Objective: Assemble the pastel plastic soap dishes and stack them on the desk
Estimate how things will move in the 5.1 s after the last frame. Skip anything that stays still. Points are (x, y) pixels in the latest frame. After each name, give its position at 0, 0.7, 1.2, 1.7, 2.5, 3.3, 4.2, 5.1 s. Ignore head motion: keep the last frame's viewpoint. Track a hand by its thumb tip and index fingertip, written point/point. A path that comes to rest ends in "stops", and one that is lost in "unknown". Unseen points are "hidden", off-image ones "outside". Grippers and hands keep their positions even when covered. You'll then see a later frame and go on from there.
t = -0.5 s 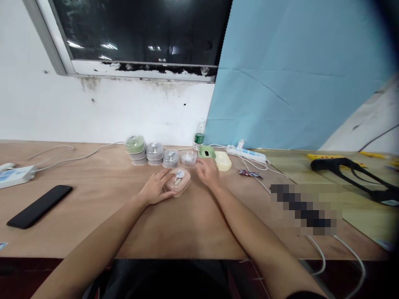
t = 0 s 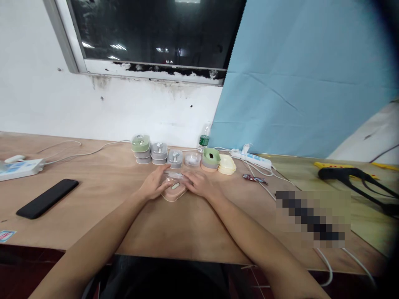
peach soap dish shell: (175, 189) (174, 188) (177, 185) (177, 186) (177, 185) (171, 168) (166, 163) (170, 172)
clear soap dish lid: (175, 176) (177, 163) (194, 158) stops
cream soap dish tray: hidden hidden hidden hidden hidden (170, 173) (168, 174) (231, 157)
left hand: (171, 183)/(170, 165) (162, 167)/(161, 160) (177, 188)/(177, 177) (177, 189)/(176, 178) (176, 202)/(176, 175) (161, 166)/(164, 171) (156, 161)/(163, 164) (166, 172)/(164, 179)
right hand: (184, 183)/(181, 172) (184, 176)/(182, 173) (198, 162)/(198, 159) (196, 164)/(194, 158) (191, 167)/(191, 159) (179, 174)/(180, 169) (183, 173)/(183, 174) (239, 167)/(242, 164)

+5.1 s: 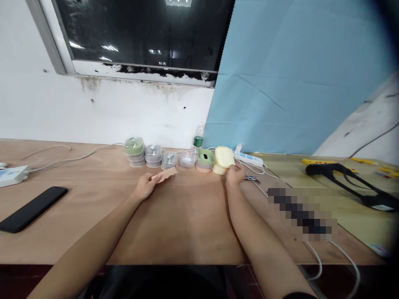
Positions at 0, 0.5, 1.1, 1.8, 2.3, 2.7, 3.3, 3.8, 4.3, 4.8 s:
peach soap dish shell: (165, 174) (169, 177) (168, 175) (169, 163) (213, 144) (212, 147) (206, 153) stops
left hand: (161, 174)/(159, 182) (165, 179)/(165, 181) (164, 176)/(164, 181) (164, 174)/(171, 170) (169, 190)/(170, 181) (169, 191)/(171, 183) stops
right hand: (232, 166)/(235, 163) (227, 164)/(233, 162) (233, 162)/(240, 159) (169, 188)/(164, 185) (207, 162)/(204, 157) (209, 160)/(208, 157) (208, 160)/(209, 156) (210, 159)/(211, 157) (210, 159)/(211, 156) (196, 163)/(200, 155)

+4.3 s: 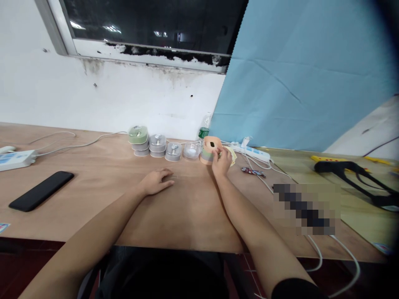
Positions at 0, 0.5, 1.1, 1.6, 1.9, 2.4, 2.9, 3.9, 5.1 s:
gray soap dish shell: (174, 152) (174, 152) (175, 161) (169, 173) (169, 177) (166, 178) (170, 176) (171, 176) (166, 167)
clear soap dish lid: (174, 147) (174, 147) (175, 156) (168, 167) (168, 162) (158, 151) (175, 153) (192, 149) (192, 149)
left hand: (173, 183)/(175, 175) (173, 182)/(175, 175) (170, 174)/(170, 166) (171, 178)/(162, 155) (163, 165)/(159, 154) (153, 157)/(149, 152) (167, 169)/(164, 155) (170, 175)/(171, 169) (160, 163)/(156, 151)
right hand: (215, 152)/(217, 149) (200, 155)/(205, 146) (173, 166)/(175, 154) (173, 170)/(171, 161) (177, 172)/(173, 160) (168, 174)/(164, 167) (179, 161)/(179, 158) (192, 157)/(194, 149) (169, 183)/(168, 159)

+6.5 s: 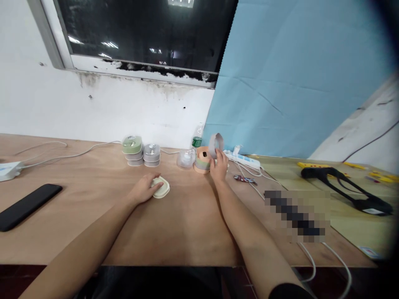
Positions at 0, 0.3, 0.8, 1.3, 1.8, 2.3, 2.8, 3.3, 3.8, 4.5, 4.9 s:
gray soap dish shell: (216, 145) (207, 151) stops
cream soap dish tray: (161, 187) (161, 187) (161, 188) (161, 188) (161, 188) (161, 188) (161, 188) (160, 187) (159, 186) (161, 165) (164, 161)
left hand: (162, 183)/(161, 175) (162, 183)/(161, 175) (163, 184)/(163, 176) (163, 184)/(163, 177) (162, 184)/(163, 177) (163, 184)/(162, 178) (163, 184)/(163, 178) (165, 191)/(164, 178) (164, 198)/(165, 179) (161, 180)/(161, 178) (161, 180)/(161, 176)
right hand: (213, 159)/(215, 149) (211, 161)/(209, 151) (202, 162)/(208, 150) (204, 160)/(210, 152) (207, 159)/(211, 154) (203, 160)/(212, 153) (203, 161)/(211, 152) (203, 160)/(211, 152) (201, 160)/(212, 151) (168, 184)/(169, 173) (168, 182)/(172, 172)

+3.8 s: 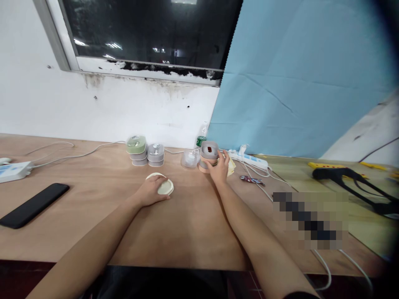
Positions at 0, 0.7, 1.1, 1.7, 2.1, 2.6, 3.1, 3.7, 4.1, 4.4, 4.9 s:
cream soap dish tray: (163, 186) (165, 165) (168, 161) (182, 154) (251, 139) (227, 158) stops
left hand: (169, 198)/(169, 179) (165, 181)/(165, 178) (165, 180)/(166, 177) (170, 185)/(173, 171) (166, 183)/(166, 174) (167, 183)/(166, 177) (167, 184)/(166, 178) (168, 186)/(166, 178) (167, 186)/(166, 178) (167, 186)/(166, 178) (164, 176)/(163, 166)
right hand: (206, 160)/(217, 151) (172, 184)/(173, 173) (172, 182)/(176, 172) (188, 172)/(186, 169) (243, 154)/(241, 152) (233, 163)/(231, 159) (226, 164)/(228, 163) (219, 168)/(235, 156) stops

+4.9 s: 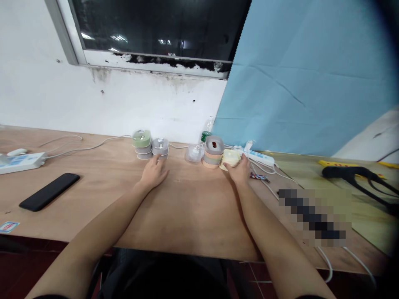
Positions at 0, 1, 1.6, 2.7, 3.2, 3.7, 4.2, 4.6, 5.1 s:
gray soap dish shell: (160, 147) (178, 170) (175, 179) (176, 179) (177, 179) (178, 178) (179, 178) (176, 172) (167, 159)
clear soap dish lid: (160, 142) (178, 164) (175, 173) (180, 160) (183, 149) (195, 150) stops
left hand: (168, 170)/(167, 160) (177, 180)/(178, 167) (178, 190)/(177, 167) (171, 167)/(174, 158) (177, 174)/(175, 163) (179, 179)/(179, 169) (181, 185)/(179, 172) (177, 177)/(172, 165) (165, 164)/(161, 156)
right hand: (225, 163)/(242, 154) (188, 176)/(188, 165) (185, 183)/(182, 170) (173, 180)/(175, 170) (186, 167)/(183, 164) (197, 153)/(195, 150) (200, 156)/(201, 151) (191, 160)/(191, 155) (166, 181)/(168, 177)

